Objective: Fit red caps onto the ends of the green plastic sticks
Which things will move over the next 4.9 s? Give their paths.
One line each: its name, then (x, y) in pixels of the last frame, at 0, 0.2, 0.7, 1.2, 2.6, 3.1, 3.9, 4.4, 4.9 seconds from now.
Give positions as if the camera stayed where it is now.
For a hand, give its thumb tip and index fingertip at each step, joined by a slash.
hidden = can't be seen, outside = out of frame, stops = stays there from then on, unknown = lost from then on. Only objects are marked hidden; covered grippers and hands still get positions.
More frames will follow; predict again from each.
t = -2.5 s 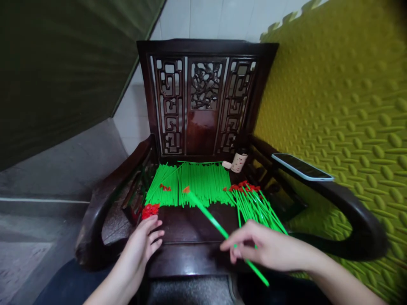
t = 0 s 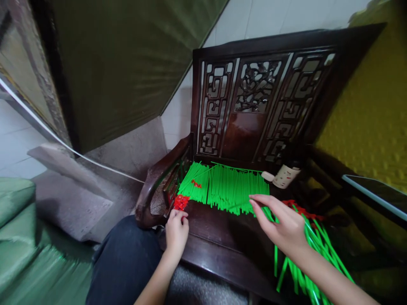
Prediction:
green plastic stick: (245, 204) (247, 209) (252, 216) (271, 205) (251, 199) (263, 206) (334, 212) (397, 261) (305, 225)
red plastic cap: hidden (186, 221) (196, 218) (202, 227) (212, 242) (207, 237) (231, 205) (237, 215) (231, 226)
left hand: (182, 219)/(188, 217) (189, 220)/(193, 216) (198, 216)/(197, 214) (205, 228)/(200, 220) (213, 238)/(207, 239) (210, 237)/(202, 237) (234, 203)/(228, 204) (242, 216)/(235, 214) (233, 224)/(229, 216)
right hand: (254, 205)/(249, 200) (255, 203)/(255, 196) (233, 222)/(234, 224) (236, 218)/(239, 214) (214, 230)/(227, 228) (214, 228)/(226, 227) (251, 202)/(262, 209) (255, 219)/(261, 226) (252, 219)/(257, 224)

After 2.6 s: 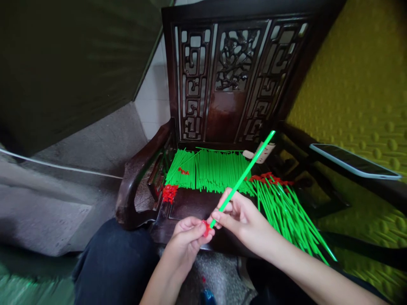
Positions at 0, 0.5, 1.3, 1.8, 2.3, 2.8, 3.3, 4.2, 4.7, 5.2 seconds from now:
green plastic stick: (242, 179) (254, 183) (329, 179) (381, 214) (296, 195) (314, 203) (332, 204) (325, 233) (231, 231) (286, 207)
red plastic cap: (206, 228) (201, 224) (224, 189) (230, 197) (224, 209) (227, 209) (232, 218) (219, 189) (215, 183) (268, 169)
left hand: (208, 224)/(201, 225) (205, 224)/(196, 225) (227, 186)/(220, 188) (235, 197)/(227, 196) (227, 207)/(221, 199) (232, 209)/(223, 204) (238, 219)/(230, 211) (216, 188)/(218, 181) (212, 186)/(216, 182) (209, 189)/(210, 186)
right hand: (209, 217)/(221, 211) (209, 215)/(220, 211) (246, 182)/(256, 187) (249, 199)/(256, 204) (246, 199)/(251, 203) (245, 204)/(258, 210) (248, 211)/(260, 216) (261, 208)/(255, 207) (240, 231)/(218, 218) (277, 191)/(272, 186)

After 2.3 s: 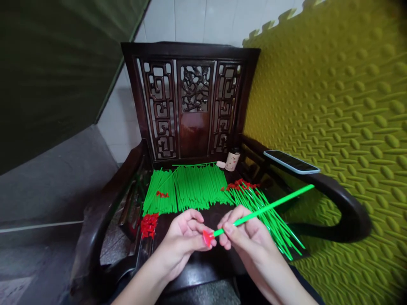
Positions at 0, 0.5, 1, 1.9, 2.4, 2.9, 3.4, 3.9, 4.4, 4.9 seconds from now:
green plastic stick: (263, 210) (278, 216) (289, 213) (291, 240) (218, 261) (260, 212) hidden hidden hidden hidden
red plastic cap: (208, 238) (210, 237) (217, 245) (200, 214) (196, 208) (239, 180) hidden hidden hidden hidden
left hand: (210, 235)/(203, 226) (215, 237)/(207, 231) (222, 245)/(214, 237) (197, 213)/(198, 205) (193, 211)/(196, 205) (191, 212)/(192, 208) (183, 219)/(182, 212) (167, 231)/(160, 221) (149, 240)/(158, 231) (149, 240)/(158, 233)
right hand: (225, 224)/(230, 225) (226, 229)/(238, 232) (229, 236)/(241, 238) (240, 227)/(235, 227) (227, 258)/(204, 250) (250, 199)/(245, 194) (249, 200)/(251, 197) (204, 219)/(202, 211) (202, 214)/(201, 208) (207, 186)/(199, 179)

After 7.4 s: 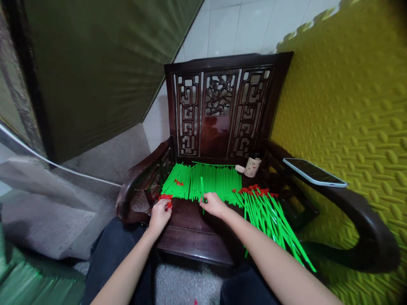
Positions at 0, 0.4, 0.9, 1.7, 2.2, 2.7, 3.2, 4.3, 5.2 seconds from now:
green plastic stick: (202, 195) (203, 195) (204, 195) (211, 188) (224, 177) (224, 180) (227, 181) (212, 181) (226, 175)
red plastic cap: (169, 205) (170, 206) (172, 206) (174, 208) (178, 211) (185, 216) (185, 223) (180, 228) (184, 221)
left hand: (169, 207)/(172, 202) (167, 207)/(173, 204) (171, 202)/(171, 201) (171, 207)/(173, 203) (175, 208)/(177, 206) (181, 215)/(183, 206) (183, 222)/(182, 212) (184, 228)/(179, 225) (186, 220)/(186, 209)
right hand: (199, 204)/(199, 200) (199, 204)/(200, 201) (199, 203)/(199, 199) (194, 199)/(194, 197) (193, 189)/(197, 193) (192, 203)/(199, 201) (191, 215)/(200, 209) (179, 217)/(193, 211) (197, 193)/(199, 201)

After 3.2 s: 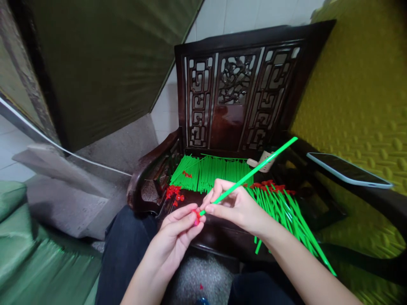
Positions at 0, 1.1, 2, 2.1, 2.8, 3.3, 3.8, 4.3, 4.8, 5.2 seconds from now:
green plastic stick: (248, 175) (230, 175) (249, 169) (252, 169) (260, 179) (256, 183) (274, 192) (255, 182) (283, 212) (257, 183)
red plastic cap: (196, 216) (193, 222) (197, 215) (197, 213) (195, 223) (193, 220) (191, 218) (195, 229) (197, 232) (209, 234)
left hand: (195, 215)/(193, 205) (197, 223)/(191, 218) (200, 214)/(198, 203) (201, 217)/(197, 204) (200, 225)/(197, 225) (198, 221)/(194, 217) (193, 219)/(192, 216) (200, 230)/(202, 233) (204, 232)/(204, 237) (211, 236)/(209, 233)
right hand: (205, 210)/(215, 204) (192, 211)/(207, 206) (213, 186)/(215, 196) (214, 187)/(214, 197) (205, 206)/(211, 210) (205, 206)/(212, 212) (201, 209)/(207, 215) (200, 217)/(208, 221) (207, 226)/(214, 237) (218, 207)/(225, 216)

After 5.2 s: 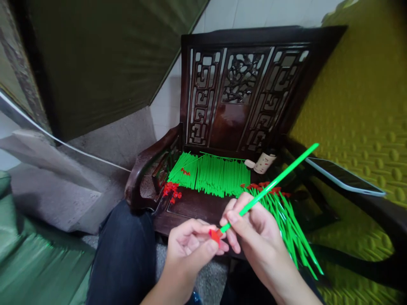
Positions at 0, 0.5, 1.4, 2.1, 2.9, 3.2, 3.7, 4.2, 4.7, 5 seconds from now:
green plastic stick: (270, 187) (270, 193) (308, 210) (282, 205) (303, 209) (301, 222) (307, 229) (302, 234) (288, 225) (230, 213)
red plastic cap: (215, 236) (218, 237) (218, 233) (208, 232) (208, 234) (206, 232) (210, 227) (208, 236) (199, 220) (168, 203)
left hand: (217, 240)/(214, 235) (223, 239)/(218, 232) (220, 233)/(217, 227) (211, 232)/(206, 223) (214, 230)/(209, 231) (210, 230)/(206, 231) (211, 226)/(209, 215) (210, 233)/(211, 229) (199, 219)/(198, 213) (170, 205)/(168, 198)
right hand: (227, 210)/(233, 219) (233, 211)/(238, 219) (238, 222)/(245, 223) (227, 227)/(227, 221) (225, 228)/(226, 229) (220, 230)/(219, 231) (229, 228)/(231, 226) (228, 236)/(229, 238) (255, 219)/(244, 206) (304, 220)/(287, 216)

